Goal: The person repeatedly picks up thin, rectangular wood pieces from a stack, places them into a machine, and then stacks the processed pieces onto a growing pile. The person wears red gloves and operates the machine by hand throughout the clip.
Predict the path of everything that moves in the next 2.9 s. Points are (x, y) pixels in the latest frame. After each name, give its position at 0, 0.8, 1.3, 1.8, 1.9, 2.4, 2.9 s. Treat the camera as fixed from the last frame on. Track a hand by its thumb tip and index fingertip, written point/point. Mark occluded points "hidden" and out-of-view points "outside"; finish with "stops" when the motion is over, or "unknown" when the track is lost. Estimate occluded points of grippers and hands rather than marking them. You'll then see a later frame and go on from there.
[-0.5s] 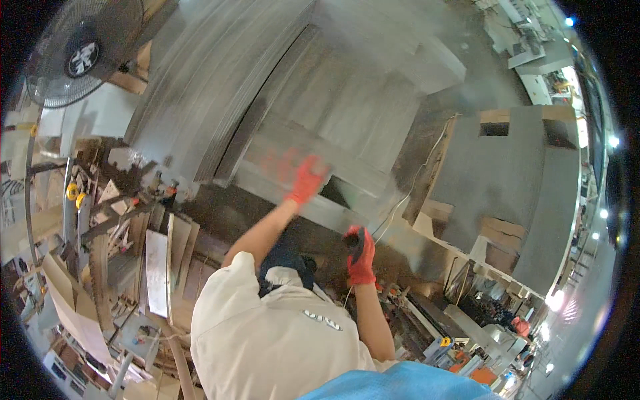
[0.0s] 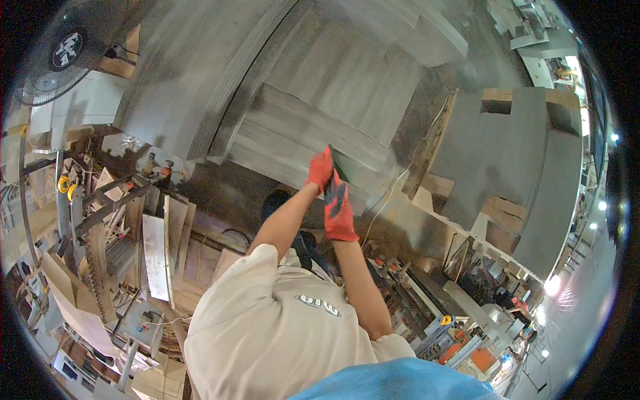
red and black work glove: (338, 210) (290, 116) stops
red and black work glove: (320, 170) (329, 217) (385, 220) (272, 134) stops
left hand: (331, 148)/(329, 159) (351, 202)/(352, 206) (271, 254)/(274, 244) (294, 265)/(295, 257) (298, 264)/(299, 255) (321, 255)/(315, 248) (343, 270)/(338, 260)
right hand: (342, 186)/(334, 175) (353, 182)/(347, 197) (409, 223)/(400, 224) (328, 221)/(330, 222) (338, 262)/(342, 260) (340, 289)/(339, 280) (347, 282)/(341, 277)

